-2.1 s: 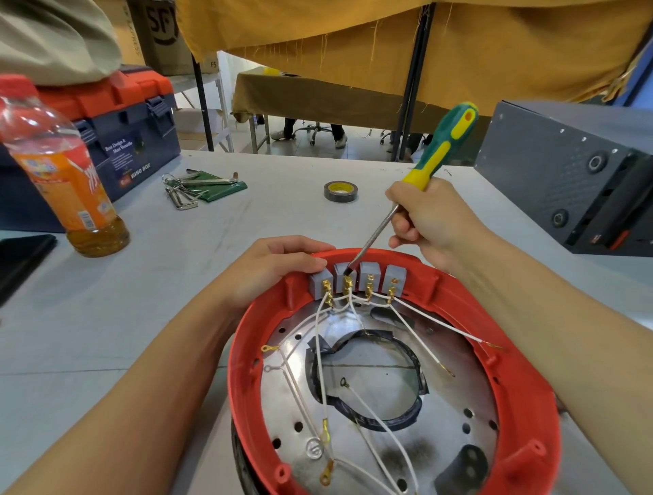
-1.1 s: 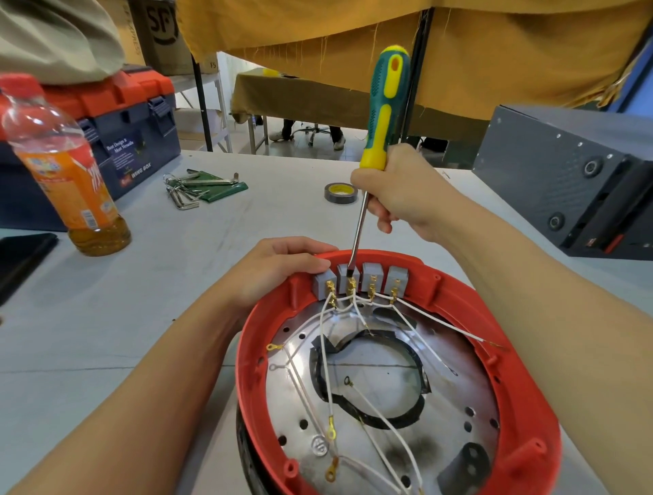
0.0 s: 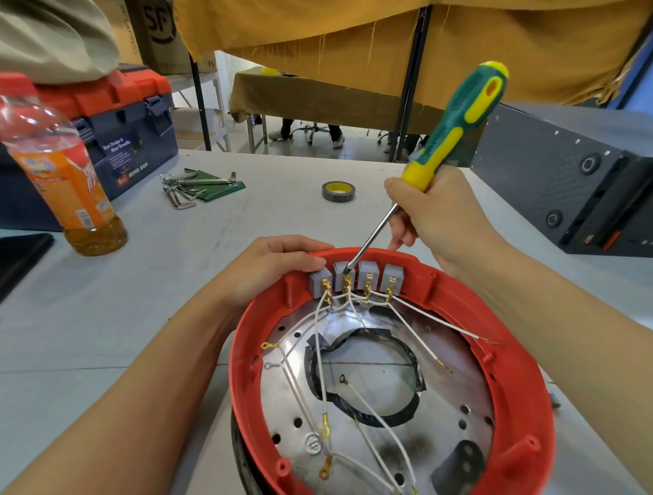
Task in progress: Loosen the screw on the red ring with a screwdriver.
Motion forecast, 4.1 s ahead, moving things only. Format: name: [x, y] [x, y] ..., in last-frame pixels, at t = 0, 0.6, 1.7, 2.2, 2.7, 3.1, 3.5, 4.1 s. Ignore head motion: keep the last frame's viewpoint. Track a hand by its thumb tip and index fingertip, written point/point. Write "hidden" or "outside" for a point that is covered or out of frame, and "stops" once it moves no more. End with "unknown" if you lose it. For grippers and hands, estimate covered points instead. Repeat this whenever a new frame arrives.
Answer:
green and yellow screwdriver: [418, 176] [427, 183] [433, 195] [441, 190] [430, 195] [406, 175] [388, 166] [395, 171]
right hand: [388, 184]/[394, 204] [393, 179]/[405, 211] [398, 205]/[405, 210] [407, 191]/[414, 211] [390, 188]/[404, 219] [373, 176]/[389, 200] [363, 182]/[374, 185] [369, 191]/[378, 193]

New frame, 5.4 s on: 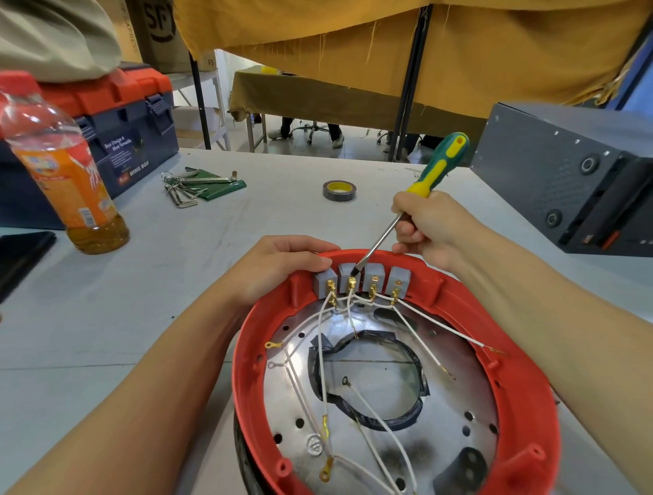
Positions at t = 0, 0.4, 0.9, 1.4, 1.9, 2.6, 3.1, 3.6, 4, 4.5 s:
green and yellow screwdriver: [419, 190] [432, 182] [449, 191] [458, 202] [460, 202] [438, 199] [429, 196] [426, 195] [427, 195] [443, 193]
right hand: [392, 207]/[396, 205] [399, 193]/[402, 202] [411, 190]/[419, 212] [420, 200]/[428, 219] [419, 202]/[430, 219] [406, 211]/[409, 213] [400, 209]/[401, 213] [400, 211]/[403, 212] [400, 210]/[403, 211] [409, 200]/[414, 211]

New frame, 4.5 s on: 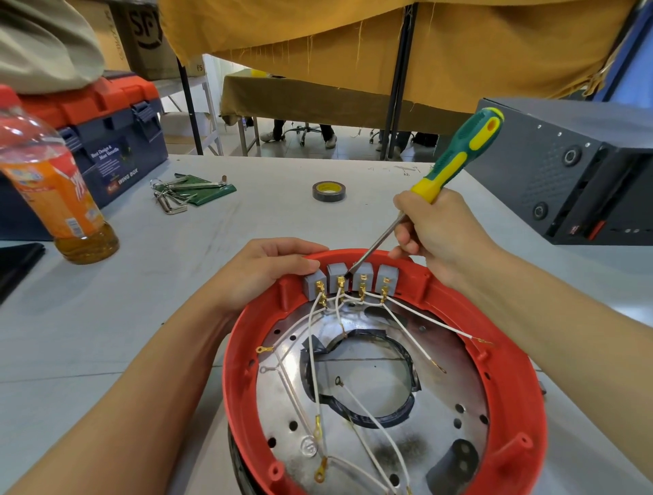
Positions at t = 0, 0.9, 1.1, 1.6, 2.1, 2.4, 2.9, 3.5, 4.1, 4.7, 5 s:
green and yellow screwdriver: [425, 190] [451, 211] [461, 223] [499, 234] [499, 238] [481, 214] [444, 174] [464, 183] [456, 180] [452, 193] [458, 190]
red ring housing with metal plate: [385, 381] [384, 392] [385, 391] [349, 368] [345, 372] stops
left hand: [318, 265]/[333, 253] [294, 273]/[299, 255] [293, 272]/[310, 251] [311, 245]/[338, 234] [347, 245]/[365, 237] [346, 245]/[361, 234] stops
right hand: [393, 198]/[398, 209] [433, 190]/[402, 229] [440, 203]/[426, 217] [469, 211]/[497, 220] [475, 220]/[490, 225] [450, 197]/[474, 204] [422, 163]/[450, 159] [437, 165]/[475, 170] [426, 162]/[465, 165] [433, 180]/[457, 185] [439, 168]/[465, 176]

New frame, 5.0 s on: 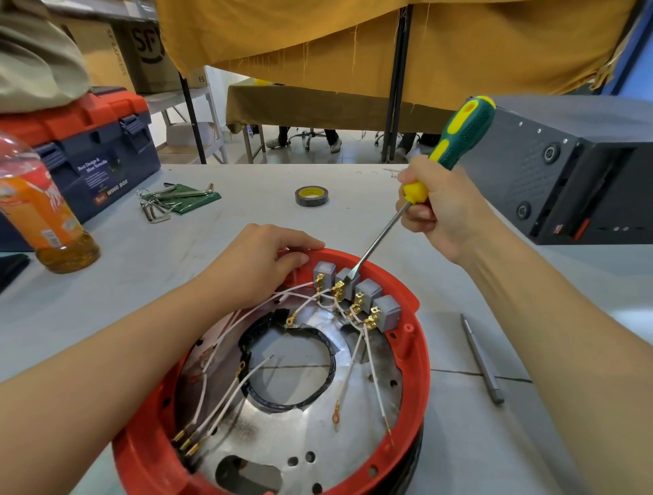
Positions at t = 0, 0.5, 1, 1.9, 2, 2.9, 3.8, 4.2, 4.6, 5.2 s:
green and yellow screwdriver: [415, 192] [401, 212] [426, 213] [415, 221] [406, 226] [395, 251] [449, 214] [454, 203] [440, 199] [400, 193]
red ring housing with metal plate: [278, 379] [280, 377] [282, 378] [286, 388] [286, 388] [286, 388] [292, 375] [293, 382] [289, 386] [288, 386]
white wire with brass terminals: [273, 297] [273, 297] [274, 293] [198, 265] [183, 279] [153, 327] hidden hidden hidden hidden
white wire with brass terminals: [244, 312] [244, 312] [244, 312] [244, 312] [244, 312] [244, 312] [244, 312] [244, 312] [290, 316] [288, 319]
left hand: [303, 248]/[325, 238] [304, 249]/[325, 239] [306, 275]/[311, 283] [232, 247]/[229, 235] [201, 263]/[197, 261] [155, 289]/[162, 287] [238, 253]/[270, 248] [318, 269]/[325, 246] [339, 305]/[337, 302] [338, 304]/[334, 309]
right hand: [397, 170]/[420, 177] [382, 195]/[406, 201] [410, 195]/[431, 206] [398, 193]/[417, 214] [387, 204]/[406, 219] [379, 222]/[398, 246] [429, 179]/[453, 196] [431, 173]/[457, 187] [412, 172]/[446, 184] [369, 166]/[402, 176]

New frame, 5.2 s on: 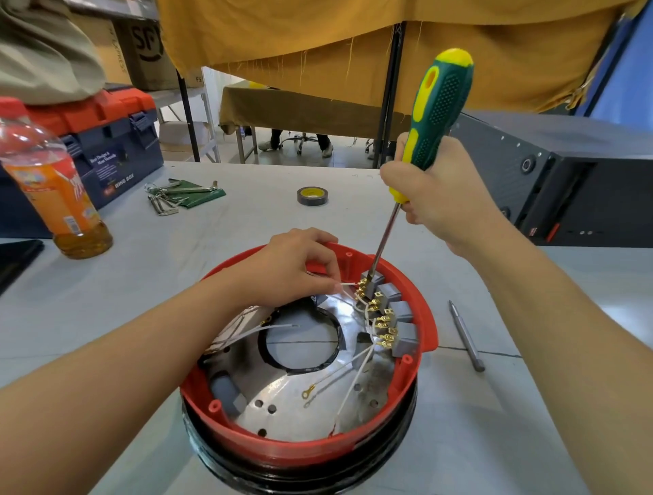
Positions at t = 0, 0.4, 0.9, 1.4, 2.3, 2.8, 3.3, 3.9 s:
green and yellow screwdriver: [404, 190] [415, 187] [436, 198] [418, 188] [441, 201] [452, 212] [413, 238] [457, 219]
white wire with brass terminals: [316, 287] [317, 287] [317, 287] [317, 288] [318, 287] [319, 287] [318, 287] [298, 258]
left hand: [345, 286]/[343, 289] [345, 285]/[344, 288] [345, 285]/[344, 289] [345, 285]/[342, 288] [345, 285]/[345, 291] [343, 286]/[342, 291] [345, 286]/[343, 292] [331, 247]/[327, 252]
right hand: [378, 167]/[407, 176] [396, 165]/[413, 168] [423, 171]/[439, 180] [400, 168]/[420, 172] [427, 178]/[441, 186] [439, 180]/[459, 194] [404, 220]/[418, 229] [446, 196]/[457, 211]

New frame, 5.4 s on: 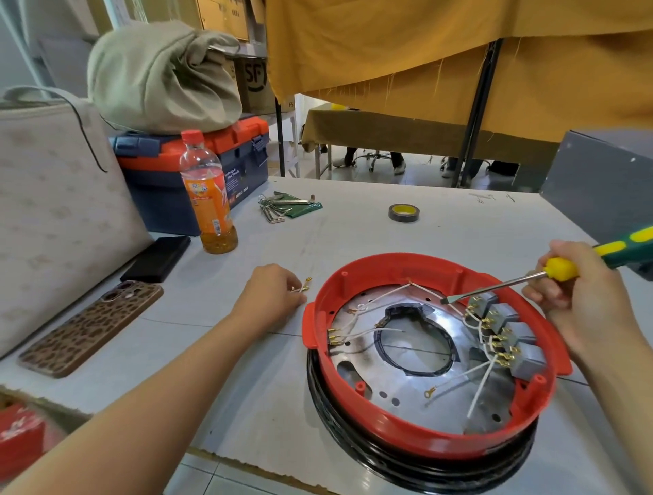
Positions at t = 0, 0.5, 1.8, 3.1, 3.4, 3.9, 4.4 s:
green and yellow screwdriver: [560, 268] [562, 266] [588, 250] [618, 292] [608, 283] [621, 308] [614, 325]
red ring housing with metal plate: [434, 352] [434, 352] [452, 360] [430, 352] stops
left hand: [305, 287]/[299, 281] [313, 255]/[312, 251] [449, 294]/[420, 258] [466, 334]/[458, 251] stops
right hand: [550, 241]/[558, 260] [550, 239]/[558, 257] [568, 214]/[598, 241] [575, 262]/[601, 286] [584, 254]/[615, 278] [598, 269]/[628, 298] [586, 289]/[600, 312]

